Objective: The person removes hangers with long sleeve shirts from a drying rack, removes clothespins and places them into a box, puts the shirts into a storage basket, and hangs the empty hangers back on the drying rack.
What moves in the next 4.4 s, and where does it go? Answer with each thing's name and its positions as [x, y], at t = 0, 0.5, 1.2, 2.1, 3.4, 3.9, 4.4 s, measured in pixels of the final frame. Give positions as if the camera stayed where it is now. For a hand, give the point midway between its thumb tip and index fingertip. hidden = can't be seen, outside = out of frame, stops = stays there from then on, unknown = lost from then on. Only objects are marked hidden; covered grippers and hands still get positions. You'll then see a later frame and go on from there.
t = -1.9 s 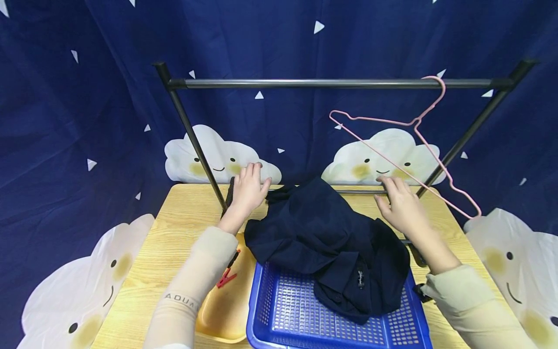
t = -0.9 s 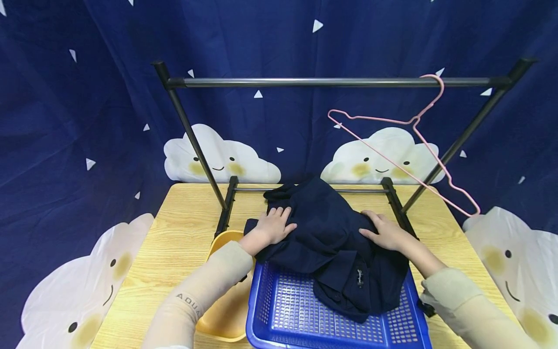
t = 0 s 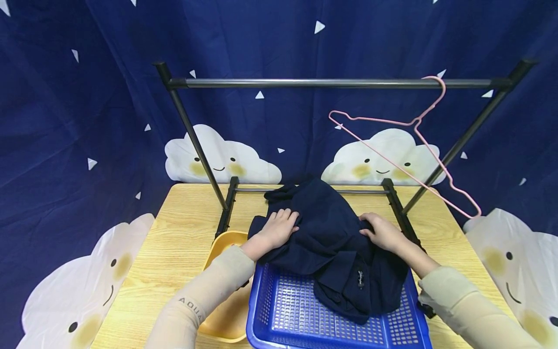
dark navy long-sleeve shirt: [327, 242] [327, 240] [331, 237] [334, 253] [329, 265] [325, 267] [322, 268]
left hand: [300, 221] [301, 226] [309, 218] [321, 240] [318, 251] [315, 264] [313, 270]
right hand: [362, 224] [359, 219] [364, 210] unknown

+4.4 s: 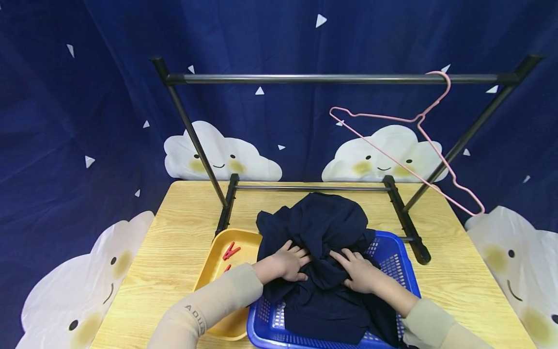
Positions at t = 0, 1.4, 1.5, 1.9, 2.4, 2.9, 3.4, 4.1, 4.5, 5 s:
dark navy long-sleeve shirt: [323, 267] [325, 267] [324, 266] [325, 266] [324, 266] [324, 266] [324, 266] [326, 263] [329, 264] [337, 267]
left hand: [313, 269] [293, 204] [290, 204] [293, 208] [299, 212] [300, 215] [299, 216] [302, 210] [309, 217] [322, 238]
right hand: [340, 267] [353, 221] [354, 218] [348, 214] [340, 217] [341, 220] [344, 220] [346, 214] [351, 222] [370, 240]

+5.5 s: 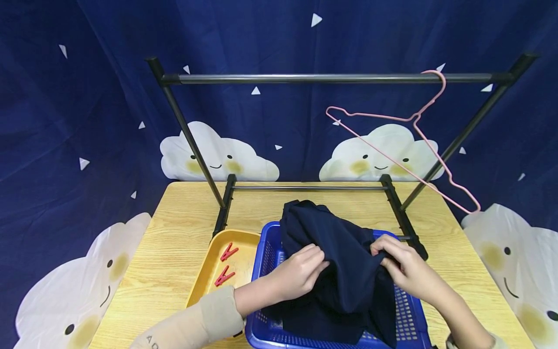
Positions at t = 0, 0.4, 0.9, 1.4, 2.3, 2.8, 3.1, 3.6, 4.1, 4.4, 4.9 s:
dark navy long-sleeve shirt: [340, 271] [337, 272] [332, 272] [329, 276] [327, 279] stops
left hand: [328, 264] [323, 257] [313, 240] [317, 257] unknown
right hand: [378, 256] [370, 259] [357, 254] [345, 258] [342, 266] [346, 258] [355, 244] [356, 223] [347, 222] [343, 223] [343, 227]

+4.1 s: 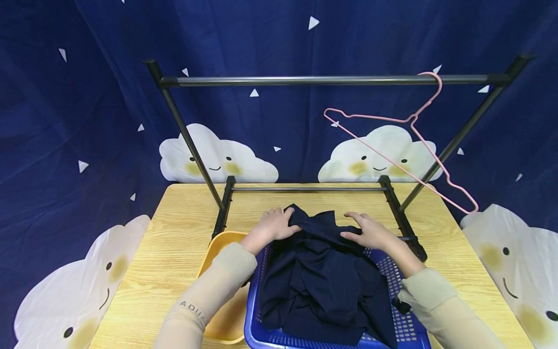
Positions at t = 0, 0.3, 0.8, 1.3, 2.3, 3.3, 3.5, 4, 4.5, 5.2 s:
dark navy long-sleeve shirt: [324, 279] [324, 279] [324, 279] [323, 277] [326, 279] [331, 291] [330, 292] [327, 292] [323, 294] [322, 294]
left hand: [300, 218] [302, 219] [305, 218] [305, 218] [312, 231] [322, 272] [322, 272] [315, 269] [315, 275] [315, 276]
right hand: [345, 223] [342, 224] [342, 228] [344, 224] [349, 235] [347, 260] [347, 268] [340, 278] [334, 285] [332, 286]

